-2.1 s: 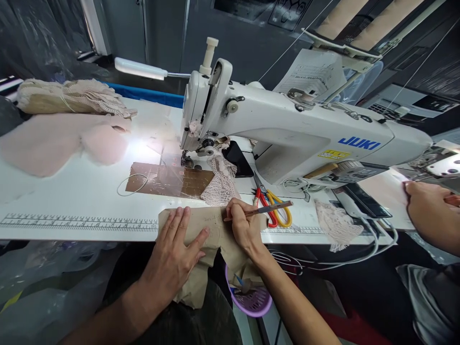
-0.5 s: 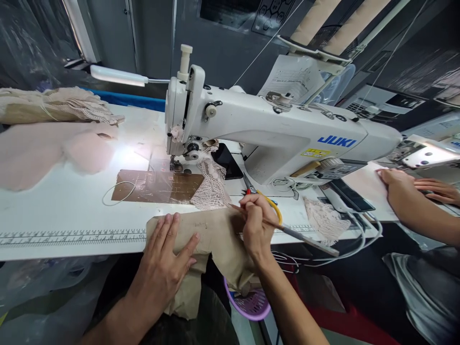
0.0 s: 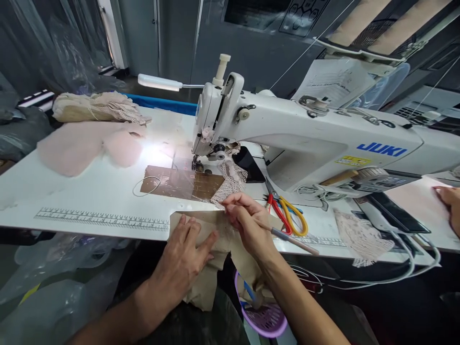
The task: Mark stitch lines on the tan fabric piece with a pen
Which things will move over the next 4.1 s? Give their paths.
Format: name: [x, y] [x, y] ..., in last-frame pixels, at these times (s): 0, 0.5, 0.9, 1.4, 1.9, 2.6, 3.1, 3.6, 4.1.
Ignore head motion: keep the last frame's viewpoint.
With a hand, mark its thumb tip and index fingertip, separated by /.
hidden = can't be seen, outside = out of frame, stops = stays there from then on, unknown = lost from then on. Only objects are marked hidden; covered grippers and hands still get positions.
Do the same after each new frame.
tan fabric piece: [217, 238] [208, 247] [206, 249] [206, 248] [210, 247] [215, 246] [218, 246] [220, 236] [219, 236]
pen: [272, 230] [248, 225] [244, 226] [244, 227] [244, 226] [390, 269] [325, 230] [350, 255] [450, 311]
left hand: [208, 246]/[215, 230] [198, 247]/[198, 225] stops
right hand: [227, 204]/[223, 205] [219, 213]/[214, 223] [215, 215]/[212, 224] [215, 215]/[210, 224] [215, 214]/[211, 224] [336, 197]/[324, 186] [307, 210]/[297, 190] [313, 212]/[308, 198] unknown

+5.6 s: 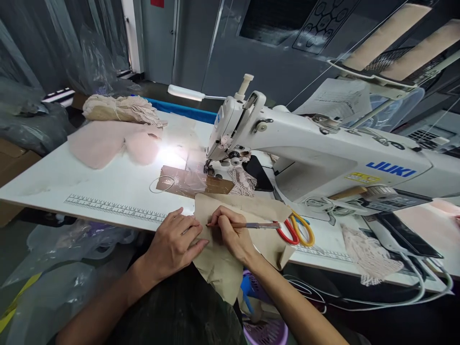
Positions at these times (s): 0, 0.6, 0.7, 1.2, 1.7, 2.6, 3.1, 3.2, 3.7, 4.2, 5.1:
tan fabric piece: [226, 247] [225, 248] [224, 248] [223, 249] [223, 247] [224, 245] [224, 246] [224, 246] [224, 244] [230, 236] [230, 240]
pen: [246, 225] [244, 228] [244, 227] [247, 227] [249, 222] [253, 219] [256, 220] [255, 218] [254, 221] [310, 229] [263, 228]
left hand: [203, 235]/[203, 231] [204, 235]/[204, 228] [204, 235]/[204, 228] [203, 236]/[203, 229] [203, 236]/[203, 230] [205, 236]/[209, 225] [204, 237]/[208, 225] [203, 237]/[208, 226] [204, 236]/[209, 225] [206, 235]/[213, 227] [206, 235]/[213, 226]
right hand: [218, 217]/[214, 228] [217, 215]/[215, 229] [216, 216]/[215, 229] [218, 218]/[217, 229] [222, 215]/[221, 228] [225, 214]/[224, 227] [229, 212]/[228, 225] [229, 214]/[229, 226] [226, 214]/[224, 225] [267, 194]/[259, 195] [233, 215]/[230, 224]

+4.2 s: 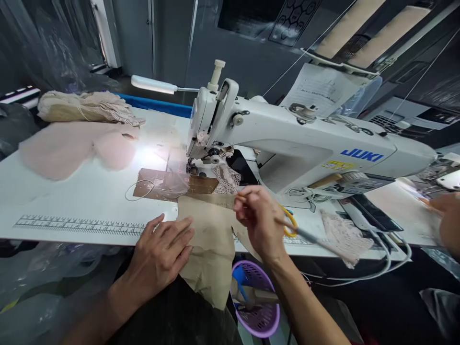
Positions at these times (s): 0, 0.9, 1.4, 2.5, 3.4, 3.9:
tan fabric piece: [214, 240] [214, 243] [214, 245] [214, 244] [208, 246] [200, 239]
pen: [291, 226] [246, 226] [247, 225] [256, 226] [297, 204] [270, 199]
left hand: [188, 242]/[196, 231] [189, 241]/[196, 230] [189, 242]/[196, 230] [188, 243]/[193, 231] [185, 235]/[181, 233] [182, 223]/[180, 214]
right hand: [247, 192]/[240, 193] [216, 215]/[214, 226] [216, 217]/[215, 229] [223, 216]/[222, 228] [281, 195]/[278, 177] [259, 208]/[259, 184]

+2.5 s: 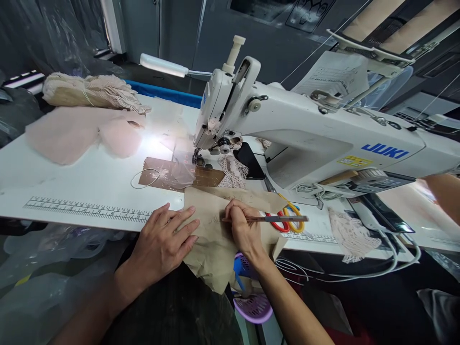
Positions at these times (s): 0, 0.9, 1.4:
tan fabric piece: [219, 235] [214, 237] [205, 230]
pen: [264, 219] [310, 199] [279, 194]
left hand: [193, 232]/[199, 221] [192, 225]/[186, 223] [188, 213]/[186, 204]
right hand: [230, 208]/[228, 220] [293, 190]/[291, 171] [267, 202]/[268, 178]

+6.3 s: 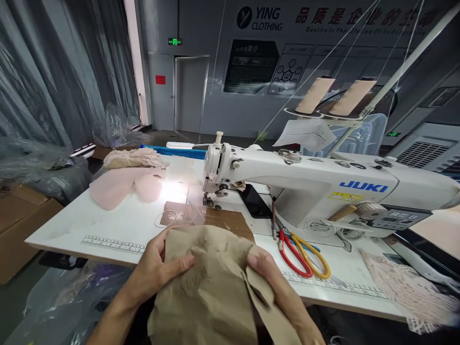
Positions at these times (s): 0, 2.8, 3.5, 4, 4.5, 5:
tan fabric piece: [214, 286] [212, 267] [213, 275] [204, 277] [207, 273] [205, 277]
pale pink lace piece: hidden [231, 246] [223, 239] [220, 247] [245, 217] [220, 240]
left hand: [194, 256]/[189, 227] [217, 283]/[214, 250] [221, 291]/[216, 264] [181, 255]/[168, 235] [182, 253]/[174, 235] [183, 253]/[172, 236]

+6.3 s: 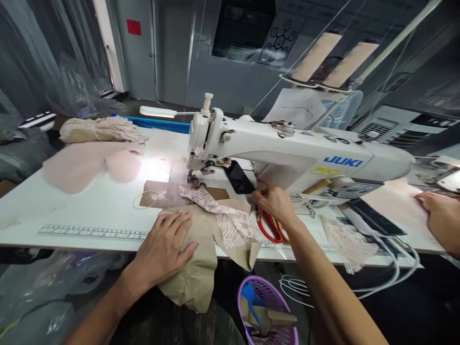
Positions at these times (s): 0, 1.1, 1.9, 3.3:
tan fabric piece: [201, 244] [199, 244] [199, 244] [194, 253]
pen: [257, 196] [233, 211] [228, 211] hidden
pale pink lace piece: [229, 220] [229, 220] [229, 220] [274, 193]
left hand: [194, 241]/[195, 220] [192, 240]/[193, 220] [193, 240]/[193, 219] [174, 235]/[159, 223]
right hand: [256, 191]/[256, 181] [211, 206]/[207, 212] [209, 208]/[206, 217] [298, 177]/[289, 188]

